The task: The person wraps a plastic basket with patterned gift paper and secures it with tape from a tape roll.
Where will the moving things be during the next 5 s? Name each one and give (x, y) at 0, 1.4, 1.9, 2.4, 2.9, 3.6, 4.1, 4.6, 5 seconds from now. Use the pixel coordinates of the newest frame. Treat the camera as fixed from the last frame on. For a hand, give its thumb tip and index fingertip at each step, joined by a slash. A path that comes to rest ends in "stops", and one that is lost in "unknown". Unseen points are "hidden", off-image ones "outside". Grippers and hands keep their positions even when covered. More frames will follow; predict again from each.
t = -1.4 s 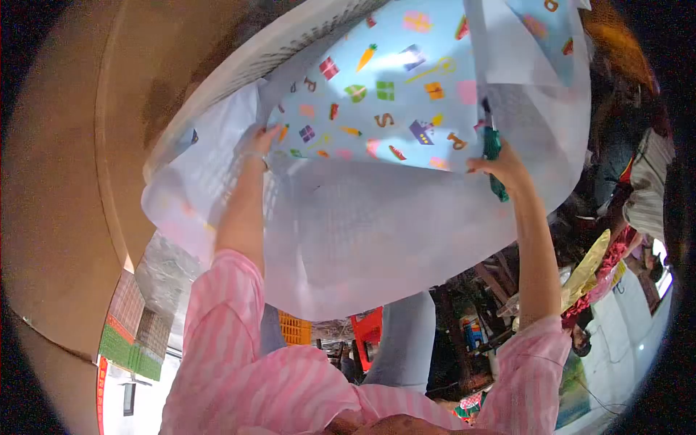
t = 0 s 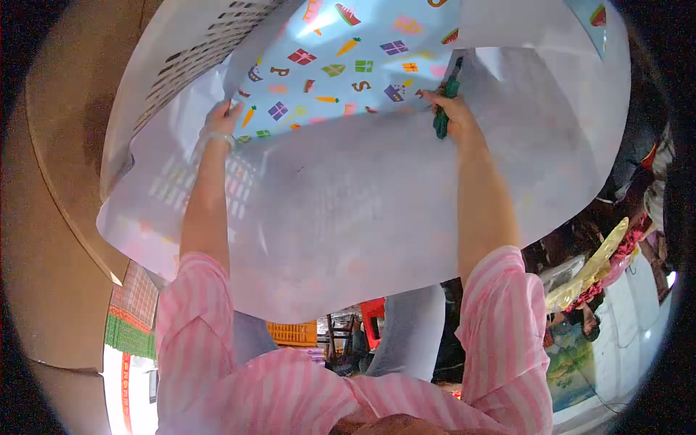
green utility knife: (447, 100) (448, 95) (448, 91) (450, 115) (295, 108) (249, 107) (249, 107) (242, 110) (242, 109)
roll of blue patterned gift paper: (337, 107) (343, 110) (342, 107) (330, 104) (310, 111) (311, 105) (313, 108) (302, 113) (304, 113)
sheet of blue patterned gift paper with white back: (359, 158) (354, 161) (358, 155) (357, 138) (335, 138) (318, 137) (314, 140) stops
left hand: (240, 104)/(235, 103) (246, 106)/(237, 95) (320, 127)/(326, 98) (311, 130)/(316, 99) (292, 126)/(290, 103) (229, 98)/(230, 97) (233, 96)/(234, 97) (228, 98)/(226, 96) (228, 98)/(226, 94)
right hand: (424, 95)/(429, 90) (433, 85)/(440, 85) (432, 82)/(438, 81) (441, 94)/(444, 103) (289, 122)/(292, 103) (268, 109)/(259, 101) (269, 108)/(262, 102) (281, 117)/(252, 105) (257, 109)/(251, 106)

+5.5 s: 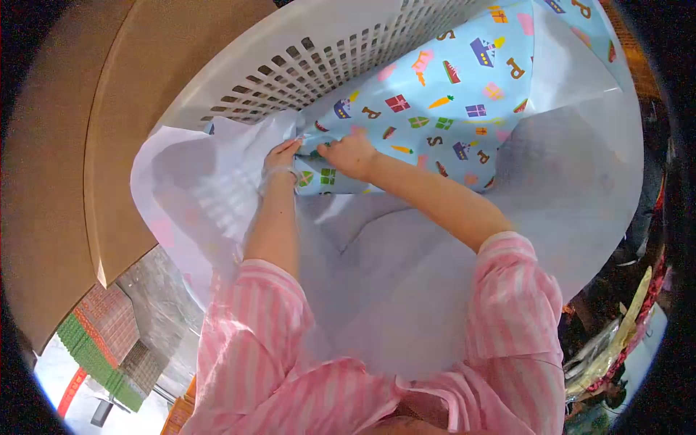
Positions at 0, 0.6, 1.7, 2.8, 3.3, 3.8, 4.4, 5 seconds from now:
green utility knife: (319, 151) (320, 151) (372, 153) (491, 152) (526, 157) (505, 175) (504, 172) (542, 183)
roll of blue patterned gift paper: (375, 182) (374, 180) (386, 176) (399, 171) (402, 168) (401, 174) (405, 174) (431, 198)
sheet of blue patterned gift paper with white back: (381, 210) (381, 209) (387, 210) (407, 208) (432, 217) stops
left hand: (300, 141)/(295, 139) (301, 142)/(295, 141) (300, 140)/(294, 139) (300, 139)/(295, 138) (296, 135)/(289, 141) (324, 158)/(296, 160) (321, 160)/(290, 160) (310, 189)/(280, 195)
right hand: (336, 158)/(329, 151) (340, 158)/(331, 153) (390, 163)/(379, 152) (509, 158)/(501, 148) (541, 168)/(537, 158) (500, 190)/(496, 185) (495, 178)/(493, 175) (533, 195)/(529, 172)

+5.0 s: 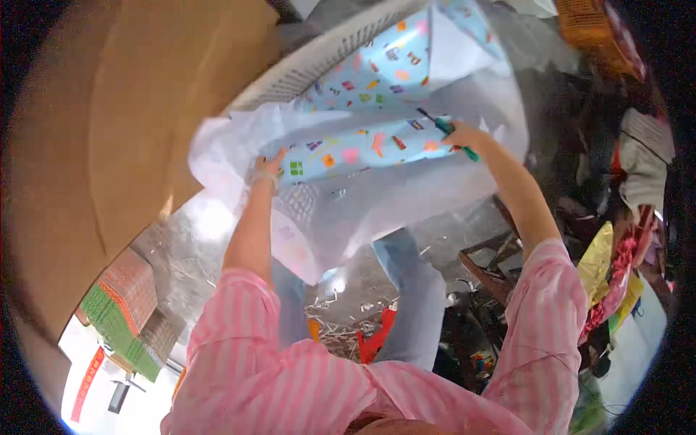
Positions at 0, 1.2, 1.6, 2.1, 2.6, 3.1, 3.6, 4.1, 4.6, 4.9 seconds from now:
green utility knife: (451, 135) (622, 320) hidden hidden hidden hidden hidden hidden hidden hidden
roll of blue patterned gift paper: (361, 149) (476, 308) (544, 219) (584, 133) (577, 55) outside outside hidden outside outside
left hand: (285, 148)/(268, 156) outside (620, 350)/(569, 336) unknown
right hand: (441, 143)/(443, 129) (619, 336)/(622, 313) unknown

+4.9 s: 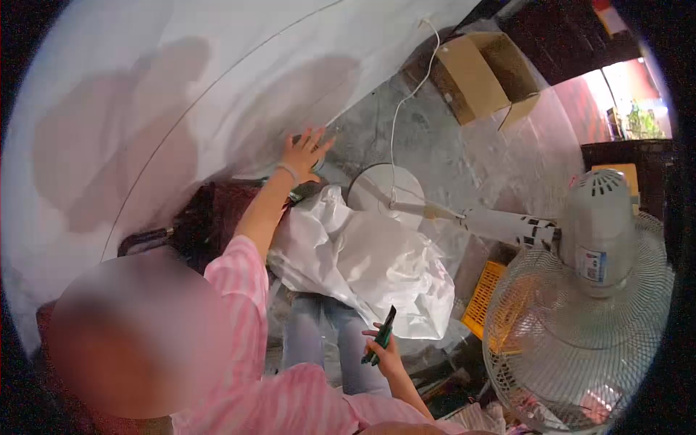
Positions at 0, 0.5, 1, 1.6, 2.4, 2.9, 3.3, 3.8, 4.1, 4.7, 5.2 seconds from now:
green utility knife: (382, 336) (365, 392) outside outside outside outside outside outside outside outside outside
left hand: (316, 180)/(332, 142) (298, 365)/(278, 349) outside outside outside outside outside outside outside outside outside
right hand: (369, 342)/(377, 325) (363, 391)/(364, 376) outside outside outside outside outside outside outside outside outside

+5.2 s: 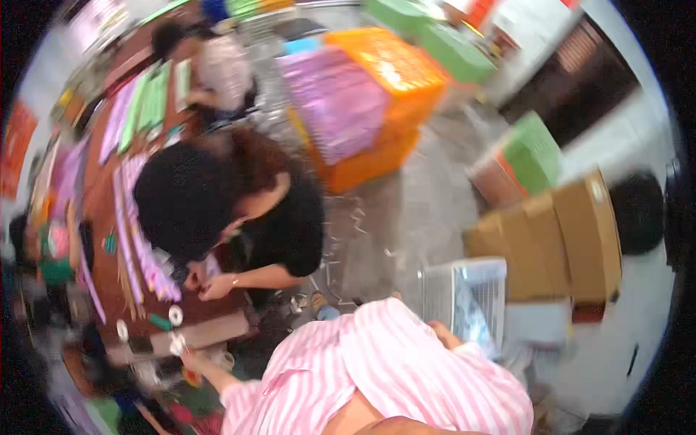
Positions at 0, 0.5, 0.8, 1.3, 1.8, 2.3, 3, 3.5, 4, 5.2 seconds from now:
white tape roll: (597, 191) (597, 191) (597, 191) (596, 191) (582, 209) (539, 271) (531, 307) (547, 297) (548, 294) (488, 308)
left hand: (185, 344)/(187, 345) (359, 300)/(354, 295) (500, 232)/(499, 223) (602, 202)/(607, 193) (593, 213)/(598, 212) (555, 265)/(552, 271) (553, 278)/(551, 283) (569, 287)/(573, 291) (572, 281)/(574, 283) (531, 263)/(531, 266)
right hand: (422, 329)/(422, 325) (454, 345)/(451, 343) (476, 346)/(473, 344) (467, 334)/(463, 334) (486, 313)/(486, 313) (547, 290)/(542, 285) (544, 312)/(543, 310) (563, 301)/(560, 300) (566, 296)/(564, 297) (496, 314)/(494, 314)

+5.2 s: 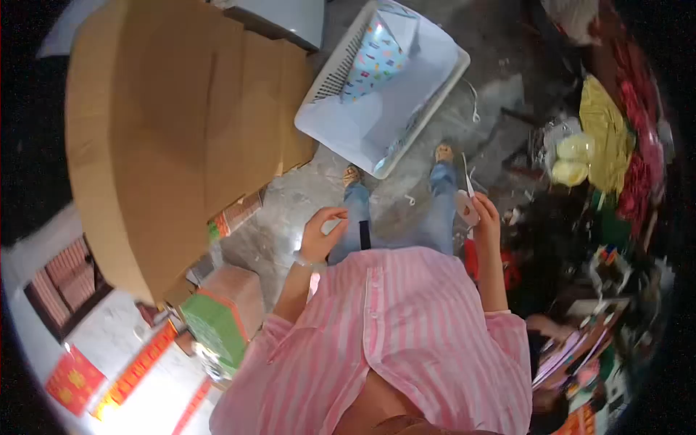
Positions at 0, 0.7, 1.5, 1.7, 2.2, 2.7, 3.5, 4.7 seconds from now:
sheet of blue patterned gift paper with white back: (381, 87) (368, 115) (359, 124) stops
white tape roll: (468, 208) (390, 219) (389, 202) (389, 200) (387, 197) (385, 199) (381, 189) (382, 192)
left hand: (345, 223)/(344, 211) (379, 170)/(374, 160) (373, 148)/(372, 145) (372, 151)/(370, 146) (374, 183)/(372, 184) (382, 182)/(382, 182) (374, 173)/(380, 165) (377, 178)/(381, 171)
right hand: (475, 202)/(471, 195) (389, 217)/(391, 213) (387, 200)/(390, 195) (387, 199)/(390, 193) (386, 195)/(388, 191) (383, 198)/(386, 193) (381, 177)/(382, 179) (382, 179)/(382, 182)

